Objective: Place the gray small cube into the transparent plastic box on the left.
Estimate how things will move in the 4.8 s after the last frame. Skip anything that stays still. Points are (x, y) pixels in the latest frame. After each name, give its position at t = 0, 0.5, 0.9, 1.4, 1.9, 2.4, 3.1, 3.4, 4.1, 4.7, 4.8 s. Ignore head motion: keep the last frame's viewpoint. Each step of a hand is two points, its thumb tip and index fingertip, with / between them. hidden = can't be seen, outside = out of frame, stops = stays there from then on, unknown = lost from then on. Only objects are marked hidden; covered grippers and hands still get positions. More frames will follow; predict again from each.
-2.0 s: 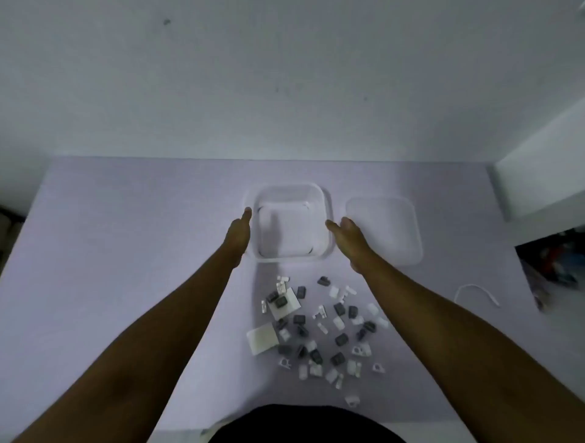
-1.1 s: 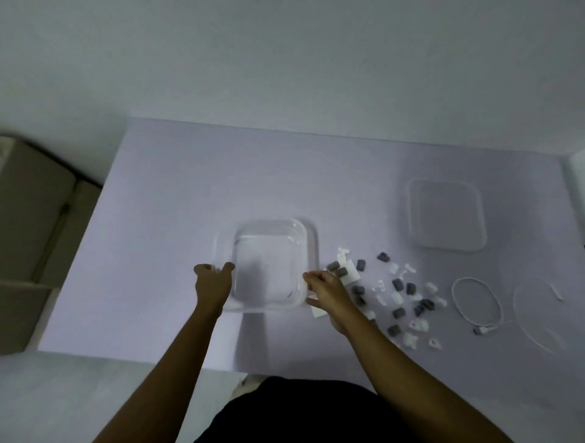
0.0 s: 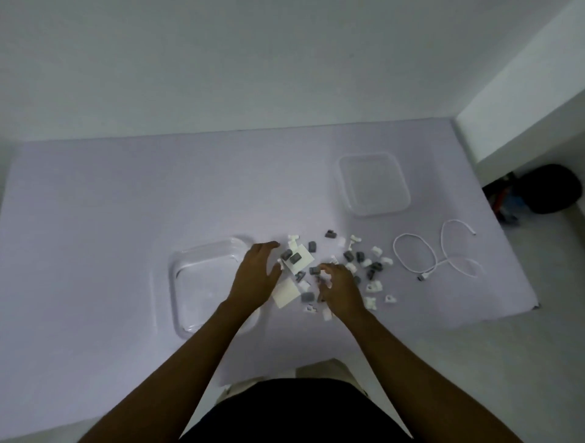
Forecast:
bunch of small gray cubes: hidden hidden (328, 263) (342, 238) (346, 240) (345, 237) (347, 235) (346, 225) (358, 225) (361, 238) (361, 242)
bunch of small gray cubes: hidden (297, 253) (294, 252) (293, 248) hidden hidden (281, 238) hidden hidden hidden hidden
left hand: (280, 262)/(278, 244) (297, 255)/(295, 243) (296, 257)/(292, 247) (295, 255)/(290, 247) (290, 255)/(285, 245) (278, 245)/(277, 244) (278, 236)/(284, 230) (294, 231)/(294, 243) (315, 233)/(316, 239) (308, 238)/(303, 254) (303, 252)/(296, 267)
right hand: (320, 283)/(318, 270) (321, 276)/(313, 269) (330, 266)/(325, 265) (340, 233)/(333, 232) (337, 229)/(340, 234) (337, 225)/(339, 231) (341, 225)/(342, 230) (337, 223)/(342, 233) (353, 216)/(350, 222) (353, 236)/(360, 247) (352, 241)/(360, 250)

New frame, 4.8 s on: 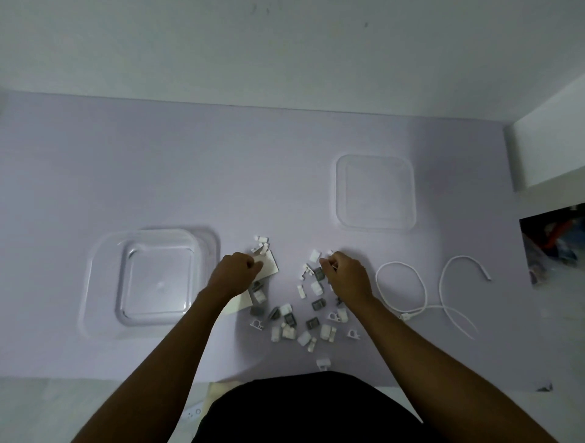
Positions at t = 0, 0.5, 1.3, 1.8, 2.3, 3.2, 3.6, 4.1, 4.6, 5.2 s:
bunch of small gray cubes: (333, 263) (320, 272) (329, 292) (352, 298) (335, 338) (321, 331) (320, 314) (312, 316) (214, 290) (166, 287)
left hand: (261, 261)/(247, 277) (266, 280)/(252, 284) (269, 289)/(249, 280) (261, 282)/(251, 291) (247, 300)/(249, 309) (264, 310)/(247, 314) (248, 307)/(238, 307) (255, 314)/(246, 320) (132, 300)/(126, 307) (123, 318)/(124, 314)
right hand: (323, 259)/(331, 271) (311, 270)/(320, 275) (330, 280)/(323, 291) (352, 278)/(345, 289) (333, 313)/(328, 326) (315, 331)/(317, 316) (310, 315)/(314, 319) (304, 310)/(306, 317) (199, 282)/(205, 290) (157, 276)/(153, 281)

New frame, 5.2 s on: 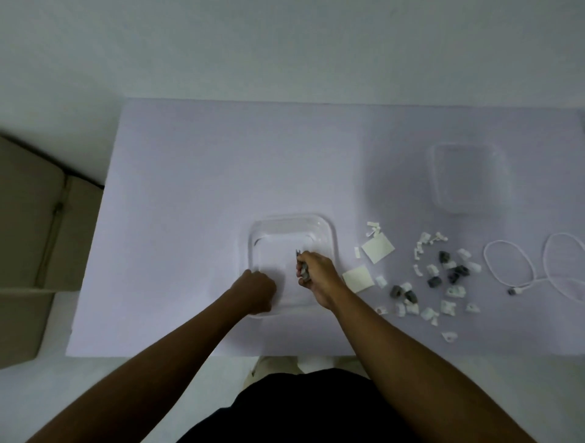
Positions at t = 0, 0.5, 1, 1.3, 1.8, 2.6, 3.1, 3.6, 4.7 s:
transparent plastic box: (289, 263) (289, 263) (297, 263) (299, 262) (309, 268) (315, 271) stops
bunch of small gray cubes: (303, 269) (282, 288) (273, 289) (279, 286) stops
bunch of small gray cubes: hidden hidden hidden hidden hidden hidden (443, 283) (437, 281) (454, 273)
left hand: (266, 298)/(263, 296) (244, 252)/(233, 245) (250, 251)/(250, 251) (254, 250)/(253, 248) (265, 253)/(263, 252) (360, 252)/(358, 240) (411, 288)/(404, 277) (404, 283)/(404, 275) (433, 269)/(431, 272)
right hand: (299, 258)/(296, 262) (274, 278)/(279, 283) (264, 297)/(267, 282) (301, 294)/(296, 276) (293, 297)/(289, 283) (376, 275)/(373, 270) (450, 295)/(446, 285) (435, 280)/(439, 282) (448, 278)/(454, 268)

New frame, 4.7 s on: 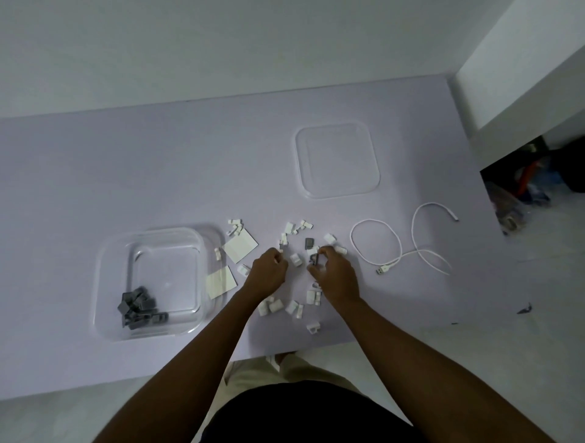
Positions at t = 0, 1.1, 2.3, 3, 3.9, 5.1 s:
bunch of small gray cubes: (315, 260) hidden (332, 247) (321, 237) hidden (134, 312)
bunch of small gray cubes: hidden (305, 233) (288, 240) (274, 240) hidden (130, 309)
left hand: (283, 260)/(282, 264) (311, 236)/(302, 238) (297, 242)/(287, 247) (281, 242)/(269, 246) (136, 316)/(133, 311) (90, 278)/(111, 288)
right hand: (309, 266)/(317, 256) (322, 270)/(338, 277) (322, 255)/(334, 244) (306, 238)/(314, 242) (164, 284)/(159, 291) (150, 314)/(161, 303)

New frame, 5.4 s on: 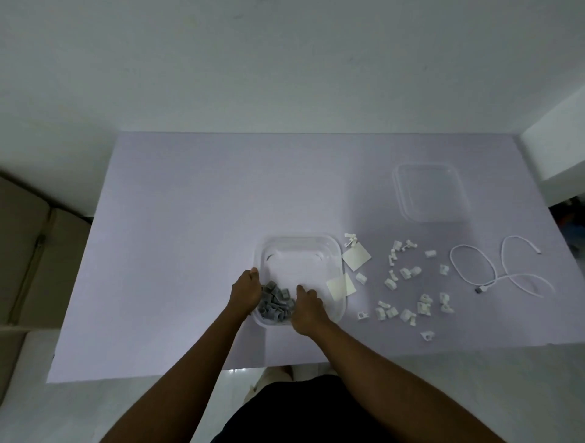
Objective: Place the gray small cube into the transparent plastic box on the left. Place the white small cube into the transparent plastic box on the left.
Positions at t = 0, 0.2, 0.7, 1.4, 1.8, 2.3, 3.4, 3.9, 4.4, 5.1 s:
bunch of small white cubes: hidden hidden hidden hidden (392, 285) (425, 282) (412, 278) (430, 268) (409, 270) (425, 261)
left hand: (253, 268)/(258, 280) (253, 268)/(257, 280) (272, 252)/(257, 243) (368, 274)/(371, 263) (373, 277)/(370, 276) (392, 282)/(386, 284) (369, 302)/(356, 296) (382, 285)/(389, 289) (379, 295)/(383, 300) (383, 283)/(380, 288)
right hand: (292, 314)/(300, 290) (281, 310)/(288, 290) (303, 294)/(299, 278) (409, 295)/(405, 282) (393, 289)/(388, 282) (423, 278)/(422, 278) (411, 281)/(413, 277) (431, 264)/(424, 265) (398, 271)/(409, 270) (419, 256)/(414, 255)

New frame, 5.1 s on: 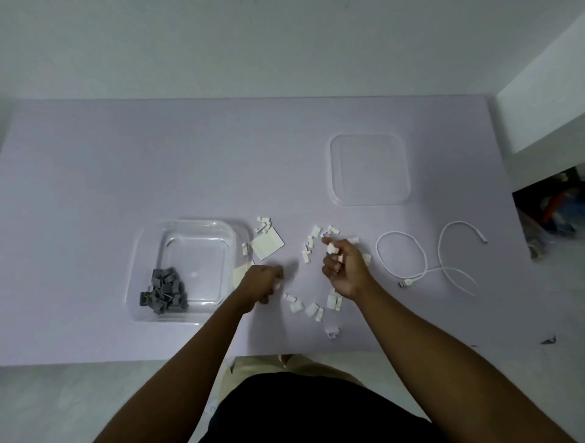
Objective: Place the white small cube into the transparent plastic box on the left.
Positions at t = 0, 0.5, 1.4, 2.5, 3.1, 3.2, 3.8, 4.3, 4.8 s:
bunch of small white cubes: (334, 251) (367, 245) (360, 237) (364, 234) (384, 250) (386, 254) (365, 259) (372, 272) (377, 296)
bunch of small white cubes: (277, 284) (293, 238) (320, 233) (321, 232) (316, 231) (316, 234) (306, 278) (300, 306) (304, 288)
left hand: (280, 276)/(273, 282) (300, 232)/(308, 231) (325, 231)/(311, 226) (325, 229)/(324, 236) (318, 217)/(337, 230) (321, 212)/(333, 234) (310, 262)/(312, 273) (306, 313)/(298, 298) (311, 292)/(300, 292)
right hand: (328, 246)/(322, 244) (360, 230)/(362, 240) (354, 238)/(357, 236) (352, 230)/(355, 238) (382, 235)/(377, 241) (383, 233)/(383, 245) (357, 260)/(366, 257) (369, 262)/(365, 263) (373, 278)/(378, 282)

